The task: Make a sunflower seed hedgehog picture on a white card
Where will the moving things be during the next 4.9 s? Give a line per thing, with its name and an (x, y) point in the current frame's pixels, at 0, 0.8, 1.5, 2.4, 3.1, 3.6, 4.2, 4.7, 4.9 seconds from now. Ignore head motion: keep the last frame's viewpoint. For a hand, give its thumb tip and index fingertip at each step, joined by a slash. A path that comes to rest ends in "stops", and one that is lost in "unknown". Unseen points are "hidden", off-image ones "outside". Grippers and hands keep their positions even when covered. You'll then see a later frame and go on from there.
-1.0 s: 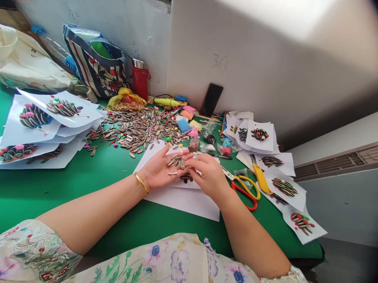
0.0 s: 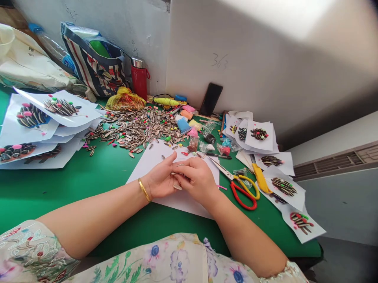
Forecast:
handful of sunflower seeds: (176, 178) (170, 154) (171, 156) hidden hidden hidden hidden hidden hidden
left hand: (179, 154)/(191, 165) (161, 139)/(179, 142) (161, 140)/(179, 143) (154, 143)/(150, 142) (190, 162)/(187, 165) (186, 176)/(188, 158) (184, 186)/(192, 160) (176, 152)/(173, 157) (170, 146)/(175, 142)
right hand: (179, 172)/(172, 169) (201, 173)/(197, 176) (198, 175)/(195, 179) (202, 165)/(198, 168) (190, 169)/(190, 168) (204, 161)/(202, 163) (199, 155)/(195, 155) (227, 147)/(221, 142) (234, 149)/(229, 141)

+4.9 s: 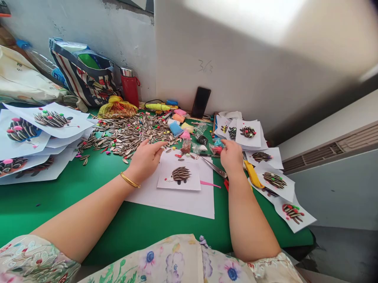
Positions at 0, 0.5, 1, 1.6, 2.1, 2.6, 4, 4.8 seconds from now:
small bag of red clay: (217, 150) (215, 150) (184, 157) (184, 160) (183, 161) (180, 159) (187, 159) (187, 161)
left hand: (162, 150)/(167, 146) (167, 154)/(169, 156) (175, 161)/(179, 156) (178, 162)/(181, 158) (178, 164)/(181, 164) (180, 167)/(180, 166) (179, 161)/(180, 156) (179, 164)/(180, 163)
right hand: (225, 149)/(220, 141) (219, 150)/(215, 148) (187, 162)/(183, 158) (183, 166)/(182, 161) (182, 165)/(181, 164) (184, 166)/(184, 165) (189, 158)/(190, 158) (185, 163)/(189, 160)

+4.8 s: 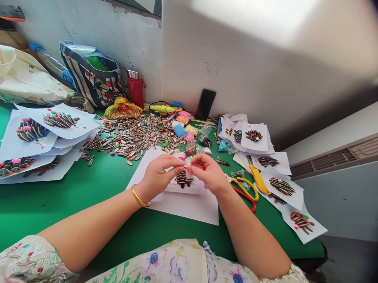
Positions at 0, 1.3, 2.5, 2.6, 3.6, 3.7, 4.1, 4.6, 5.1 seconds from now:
small bag of red clay: (193, 165) (215, 169) stops
left hand: (184, 167)/(185, 166) (186, 168)/(179, 171) (185, 166)/(187, 169) (185, 165)/(184, 172) (183, 163)/(182, 172) (183, 163)/(182, 171) (186, 166)/(184, 175) stops
right hand: (190, 167)/(193, 163) (182, 172)/(179, 167) (188, 168)/(179, 162) (186, 170)/(178, 162) (187, 169)/(181, 162) (188, 169)/(180, 162) (184, 171)/(181, 167) stops

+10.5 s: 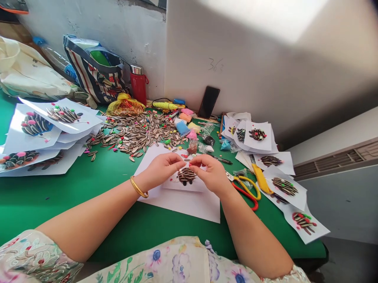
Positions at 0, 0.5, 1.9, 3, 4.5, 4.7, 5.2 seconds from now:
small bag of red clay: (218, 167) (218, 167) (210, 167) (222, 167) stops
small bag of pink clay: (192, 134) (192, 134) (192, 134) (192, 133) (197, 162) (198, 164) (198, 165)
small piece of red clay: (190, 165) (183, 171) stops
left hand: (186, 164)/(183, 170) (179, 172)/(180, 176) (182, 169)/(179, 174) (181, 160)/(177, 169) (186, 162)/(186, 160) (187, 165)/(189, 161) (185, 167)/(187, 166)
right hand: (190, 168)/(188, 167) (187, 174)/(184, 174) (211, 155)/(206, 155) (192, 132)/(198, 138) (190, 165)/(187, 164) stops

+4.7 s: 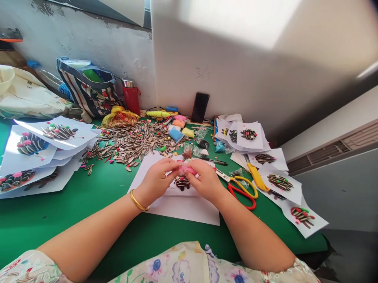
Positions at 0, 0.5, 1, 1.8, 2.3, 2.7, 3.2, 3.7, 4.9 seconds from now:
small bag of pink clay: (188, 170) (189, 170) (188, 179) (190, 172) (188, 171) (196, 161) (194, 165) (203, 155) (205, 160)
left hand: (181, 171)/(184, 167) (180, 173)/(182, 172) (182, 175)/(186, 173) (178, 170)/(181, 169) (178, 166)/(180, 164) (175, 158)/(176, 153) (179, 165)/(177, 165) (176, 160)/(177, 158) (180, 165)/(180, 172)
right hand: (185, 171)/(183, 173) (185, 173)/(184, 171) (184, 174)/(185, 178) (186, 170)/(186, 172) (186, 171)/(185, 175) (193, 164)/(192, 165) (190, 168)/(187, 164) (205, 156)/(200, 152) (179, 171)/(174, 165)

